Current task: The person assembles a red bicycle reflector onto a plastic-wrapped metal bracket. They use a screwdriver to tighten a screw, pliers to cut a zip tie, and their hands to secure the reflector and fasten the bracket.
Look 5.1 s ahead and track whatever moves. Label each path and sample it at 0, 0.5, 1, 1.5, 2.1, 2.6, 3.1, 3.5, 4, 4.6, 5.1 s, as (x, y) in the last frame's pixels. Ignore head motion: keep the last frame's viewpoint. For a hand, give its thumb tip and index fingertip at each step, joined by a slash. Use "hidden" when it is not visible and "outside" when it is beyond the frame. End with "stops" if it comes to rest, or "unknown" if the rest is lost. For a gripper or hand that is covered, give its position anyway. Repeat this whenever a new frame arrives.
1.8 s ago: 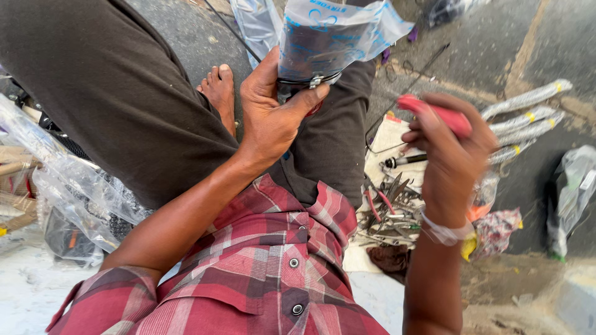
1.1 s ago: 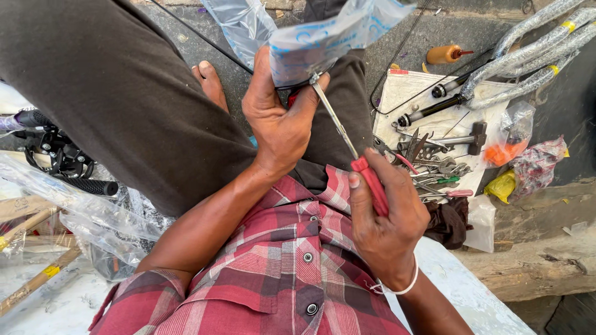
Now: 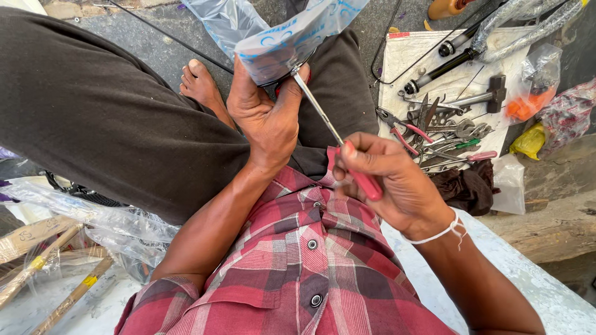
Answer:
plastic-wrapped mudguard with reflector and wire stay: (277, 48) (280, 48) (279, 50) (284, 51) (286, 54) (243, 44) (248, 43) (252, 45) (272, 50) (274, 56) (275, 58)
red-handled screwdriver: (346, 151) (343, 149) (356, 148) (349, 149) (359, 137) (369, 88) (348, 119) (328, 147) (330, 150) (349, 154) (340, 146)
left hand: (303, 71)/(282, 52) (301, 71)/(282, 50) (307, 75)/(284, 53) (310, 72)/(290, 60) (313, 72)/(295, 64) (284, 68)/(258, 48) (271, 76)/(252, 58) (281, 67)/(259, 50) (294, 70)/(278, 57) (299, 76)/(281, 69) (298, 77)/(280, 73)
right hand: (356, 147)/(348, 157) (353, 127)/(329, 165) (350, 156)/(353, 145) (340, 156)/(356, 133) (349, 150)/(358, 130) (352, 54)/(341, 58) outside (322, 150)/(333, 119) (323, 158)/(330, 131) (343, 162)/(355, 140) (333, 156)/(342, 134)

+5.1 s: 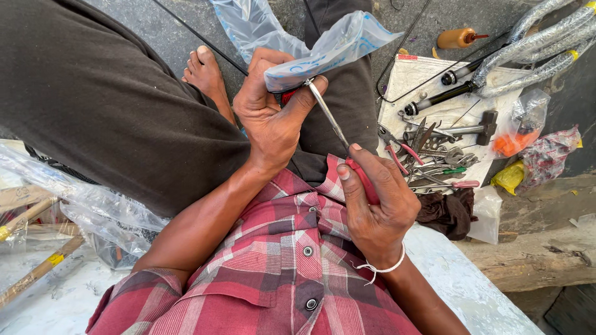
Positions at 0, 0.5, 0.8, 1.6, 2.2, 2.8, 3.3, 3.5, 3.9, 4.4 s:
plastic-wrapped mudguard with reflector and wire stay: (303, 63) (305, 63) (305, 68) (304, 56) (287, 54) (283, 60) (276, 56) (278, 57) (253, 48) (261, 8)
red-handled screwdriver: (351, 158) (352, 159) (349, 162) (349, 156) (338, 156) (332, 158) (331, 157) (329, 158) (322, 159) (341, 152)
left hand: (321, 85)/(306, 79) (322, 87)/(306, 80) (325, 81)/(308, 75) (322, 77)/(306, 67) (304, 76)/(289, 64) (296, 78)/(285, 73) (295, 78)/(283, 72) (296, 75)/(284, 74) (288, 84)/(267, 63) (282, 69)/(261, 59)
right hand: (342, 167)/(355, 147) (356, 162)/(352, 153) (365, 154)/(341, 153) (360, 147)/(335, 147) (329, 165)/(339, 144) (338, 156)/(327, 146) (328, 163)/(326, 154) (324, 162)/(329, 146) (326, 169)/(324, 150) (367, 149)/(328, 140)

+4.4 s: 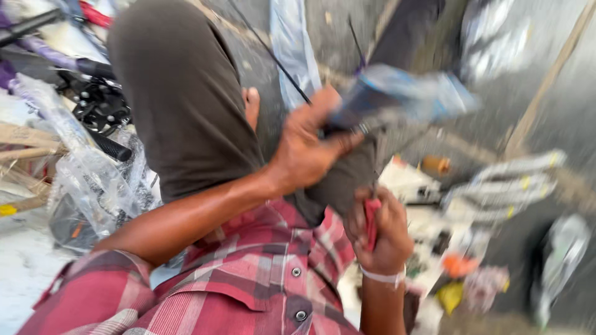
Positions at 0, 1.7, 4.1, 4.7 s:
plastic-wrapped mudguard with reflector and wire stay: (368, 98) hidden hidden outside
plastic-wrapped mudguard with Stryder logo: hidden hidden (354, 6) outside
right hand: (392, 211)/(363, 195) (369, 187)/(374, 185) (393, 152)/(431, 125) (353, 130)/(385, 95)

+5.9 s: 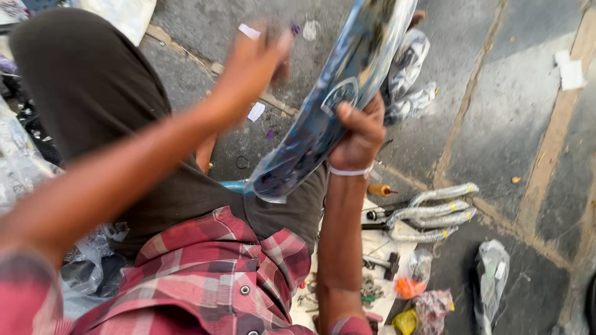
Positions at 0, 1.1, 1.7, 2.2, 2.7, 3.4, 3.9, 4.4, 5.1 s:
plastic-wrapped mudguard with Stryder logo: (345, 93) (258, 158) (278, 129) (275, 129) (283, 134) (325, 162) stops
thin metal poking rod: hidden hidden (360, 212) (284, 171) (286, 177) hidden hidden (392, 252) (392, 252)
left hand: (282, 45)/(281, 58) (249, 136)/(245, 139) (266, 135)/(277, 143) (266, 137)/(274, 150) (274, 144)/(278, 157) (317, 174)/(301, 182) (314, 168)/(300, 178) (319, 167)/(311, 172) (312, 168)/(308, 176)
right hand: (342, 108)/(347, 81) (347, 230)/(352, 225) (364, 215)/(363, 212) (283, 180)/(289, 175) (286, 180)/(289, 176) (310, 198)/(318, 193) (344, 226)/(344, 223) (346, 217)/(349, 215) (315, 198)/(329, 193)

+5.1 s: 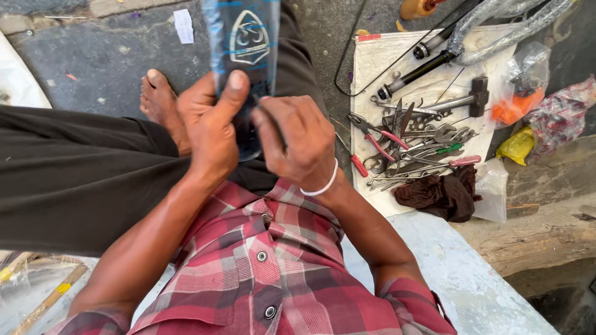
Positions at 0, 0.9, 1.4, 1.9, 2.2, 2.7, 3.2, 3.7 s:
plastic-wrapped mudguard with Stryder logo: (246, 47) (236, 60) (197, 67) (189, 77) (183, 76) (168, 61) (164, 50) (157, 49)
red reflector with black housing: hidden hidden hidden (336, 121) (337, 127) (253, 117) (224, 115) (221, 110)
left hand: (236, 74)/(246, 82) (212, 59)/(218, 84) (169, 69)/(184, 89) (167, 79)/(193, 101) (165, 80)/(194, 109) (164, 91)/(195, 102) (164, 88)/(194, 107) (174, 113)/(190, 106)
right hand: (264, 116)/(274, 102) (378, 82)/(382, 85) (321, 124)/(328, 106) (337, 132)/(340, 106) (337, 139)/(340, 112) (237, 145)/(267, 102) (213, 142)/(236, 104) (217, 123)/(220, 100)

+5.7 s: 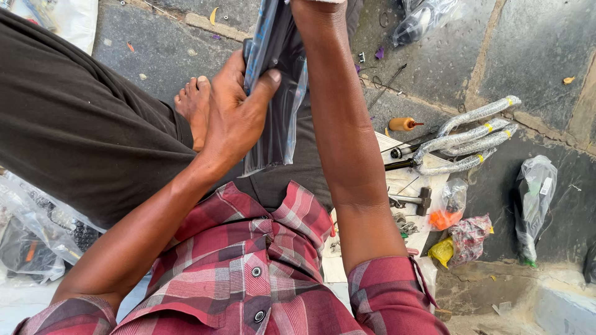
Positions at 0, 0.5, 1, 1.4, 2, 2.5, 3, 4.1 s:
plastic-wrapped mudguard with Stryder logo: (277, 61) (266, 63) (260, 68) (274, 77) (261, 101) (262, 94) (262, 89) (270, 69)
red reflector with black housing: (248, 51) hidden hidden hidden hidden (233, 102) (234, 102) (241, 105)
small silver screw: hidden (269, 69) (255, 89) (255, 96) (255, 105) (254, 108) (255, 108) hidden
left hand: (275, 72)/(274, 62) (271, 81)/(270, 69) (250, 95)/(254, 95) (260, 111)/(257, 105) (257, 111)/(251, 113) (255, 111)/(252, 114) (255, 114)/(251, 116) (259, 120)/(256, 110)

